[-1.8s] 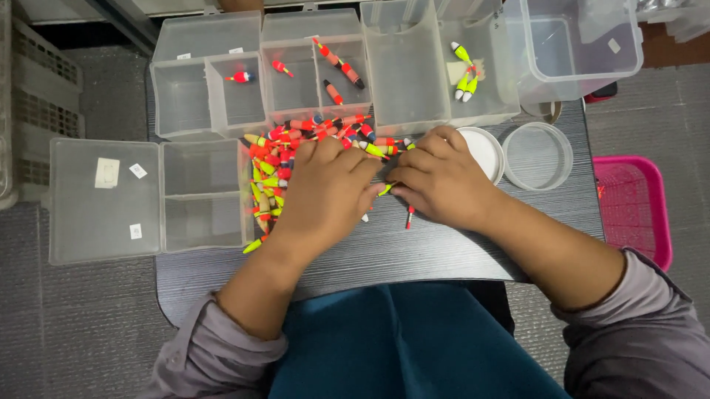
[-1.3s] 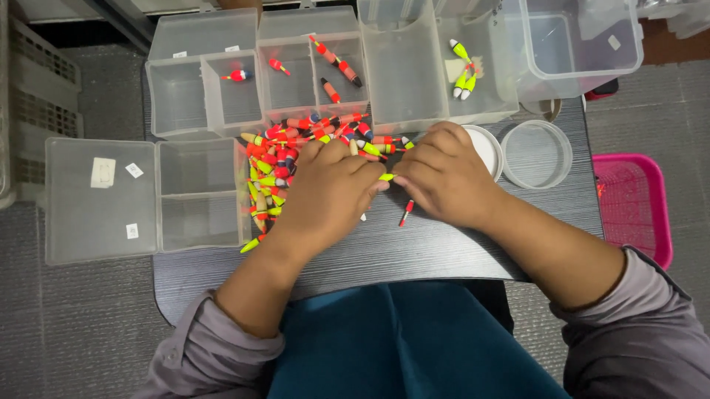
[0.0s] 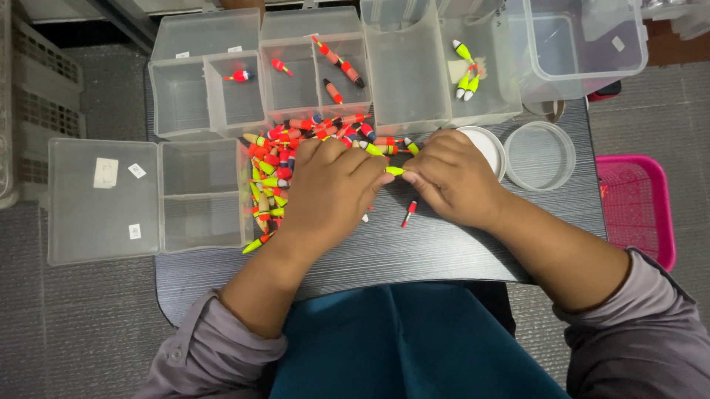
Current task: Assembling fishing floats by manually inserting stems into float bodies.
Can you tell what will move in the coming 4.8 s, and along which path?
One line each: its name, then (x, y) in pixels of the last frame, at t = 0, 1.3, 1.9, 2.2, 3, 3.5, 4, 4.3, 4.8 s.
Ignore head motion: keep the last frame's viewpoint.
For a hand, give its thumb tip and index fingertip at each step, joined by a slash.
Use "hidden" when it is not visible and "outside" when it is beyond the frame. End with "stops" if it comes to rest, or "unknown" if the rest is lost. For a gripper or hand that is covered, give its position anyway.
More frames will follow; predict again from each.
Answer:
yellow float with white tip: (394, 171) (396, 171) (396, 171) (396, 170) (399, 170) (399, 171) (400, 172) (398, 173) (482, 82)
left hand: (388, 175)/(383, 163) (388, 175)/(390, 161) (390, 176)/(391, 160) (391, 175)/(390, 156) (388, 177)/(394, 159) (390, 178)/(394, 160) (389, 176)/(395, 161) (391, 177)/(391, 161) (381, 166)/(384, 139)
right hand: (405, 171)/(403, 168) (407, 172)/(402, 167) (408, 172)/(401, 165) (409, 172)/(400, 164) (409, 173)/(400, 164) (409, 174)/(402, 165) (409, 175)/(404, 168) (408, 176)/(403, 169) (483, 102)/(493, 116)

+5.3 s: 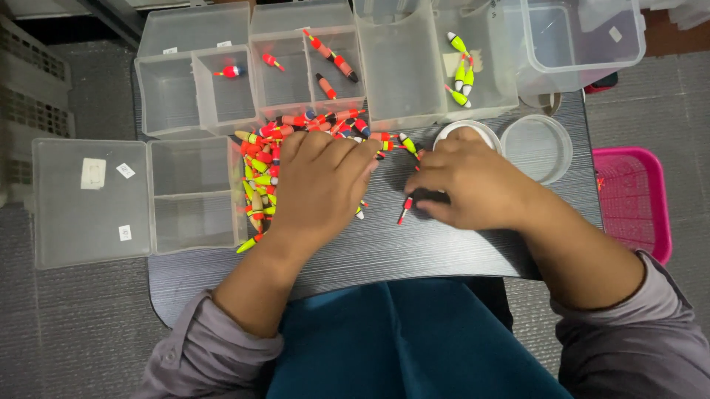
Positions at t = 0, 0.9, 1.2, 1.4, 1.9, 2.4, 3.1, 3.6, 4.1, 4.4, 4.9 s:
slim red and black float: (406, 206) (396, 180) (384, 202) (380, 210) (392, 185) (397, 173) stops
left hand: (375, 160)/(378, 142) (387, 183)/(383, 175) (385, 172)/(381, 165) (382, 169)/(378, 160) (391, 185)/(384, 173) (390, 173)/(384, 168) (390, 169)/(389, 164) (384, 167)/(389, 162) (383, 170)/(391, 161) stops
right hand: (415, 201)/(414, 187) (403, 182)/(403, 171) (397, 190)/(397, 182) (393, 211)/(389, 202) (392, 188)/(394, 176) (401, 174)/(401, 166) stops

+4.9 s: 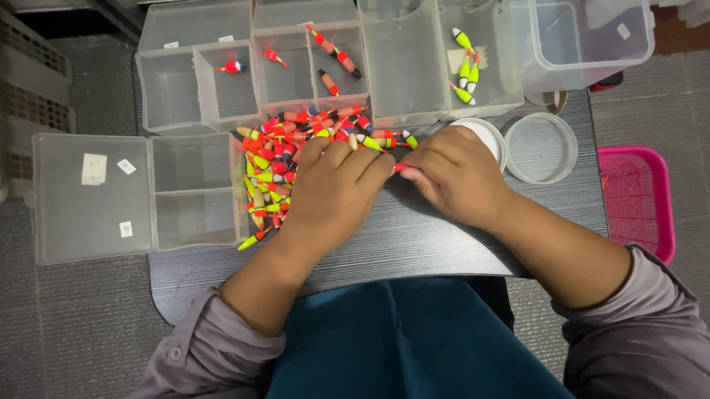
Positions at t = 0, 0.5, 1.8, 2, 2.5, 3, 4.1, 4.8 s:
slim red and black float: (401, 167) (400, 165) (401, 167) (383, 152) (190, 106) stops
tan, yellow and red striped float: hidden hidden (383, 143) (383, 143) (383, 143) (381, 154) (392, 166) (393, 165)
left hand: (385, 166)/(394, 155) (385, 165)/(392, 154) (385, 166)/(395, 155) (348, 156)/(364, 149) (173, 122)/(155, 93) (331, 153)/(331, 116) (391, 170)/(385, 153) (392, 170)/(389, 152)
right hand: (401, 170)/(402, 160) (401, 170)/(403, 157) (402, 172)/(406, 159) (400, 169)/(401, 153) (405, 163)/(400, 137) (404, 156)/(405, 149) (399, 164)/(402, 159) (400, 165)/(403, 158)

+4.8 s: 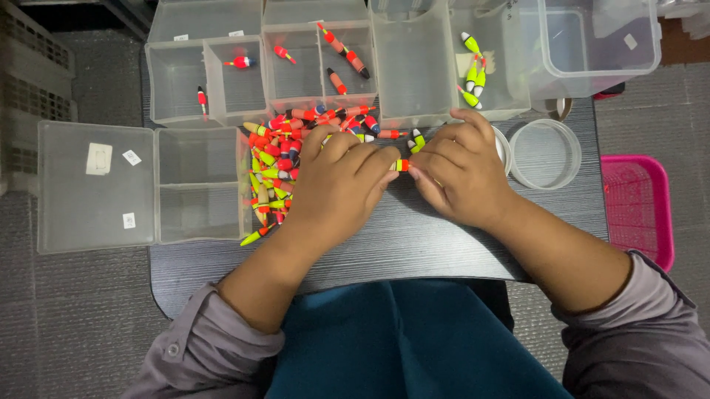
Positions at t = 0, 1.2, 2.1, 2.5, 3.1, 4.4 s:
tan, yellow and red striped float: (401, 165) (400, 165) (403, 166) (404, 167) (543, 52) hidden
yellow float with white tip: (414, 147) (414, 147) (414, 147) (414, 147) (414, 147) (399, 168)
left hand: (399, 170)/(397, 152) (402, 173)/(398, 151) (399, 173)/(396, 153) (399, 172)/(400, 155) (391, 164)/(396, 127) (398, 172)/(390, 158)
right hand: (407, 166)/(409, 160) (410, 167)/(410, 160) (410, 166)/(411, 160) (411, 169)/(412, 161) (535, 78)/(542, 95) (409, 166)/(411, 157)

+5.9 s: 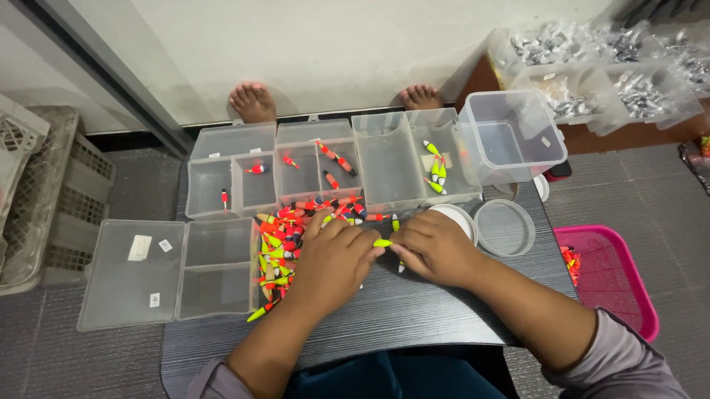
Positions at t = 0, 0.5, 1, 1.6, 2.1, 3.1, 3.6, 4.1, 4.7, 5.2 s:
yellow float with white tip: (382, 243) (383, 241) (383, 241) (383, 241) (386, 240) (389, 241) (389, 246) (388, 249) (456, 160) (429, 159)
left hand: (382, 249)/(376, 235) (382, 248)/(377, 231) (383, 247)/(378, 230) (383, 247)/(381, 228) (384, 248)/(377, 233) (383, 248)/(379, 232) (387, 255)/(379, 237) (386, 256)/(379, 242) (380, 244)/(378, 210) (377, 244)/(382, 222)
right hand: (394, 246)/(392, 242) (395, 244)/(392, 239) (395, 242)/(392, 236) (397, 242)/(392, 235) (400, 241)/(393, 233) (403, 241)/(396, 234) (404, 245)/(398, 238) (402, 249)/(397, 241) (458, 177)/(465, 181) (399, 230)/(393, 220)

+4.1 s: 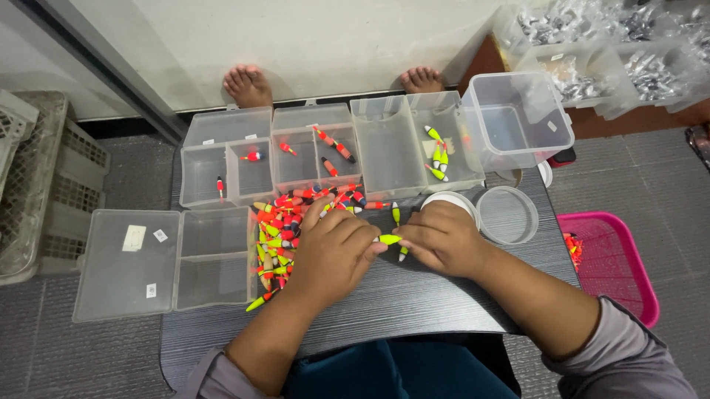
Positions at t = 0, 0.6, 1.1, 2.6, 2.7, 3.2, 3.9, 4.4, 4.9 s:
yellow float with white tip: (388, 239) (458, 147) (430, 146) stops
yellow float with white tip: (396, 213) (396, 213) (395, 219) (388, 232) stops
left hand: (387, 246)/(379, 232) (380, 234)/(377, 200) (377, 234)/(382, 211) (376, 234)/(375, 226) stops
right hand: (403, 239)/(398, 231) (461, 164)/(467, 169) (400, 219)/(394, 209) (394, 234)/(392, 222) (395, 235)/(392, 223) (392, 238)/(394, 224) stops

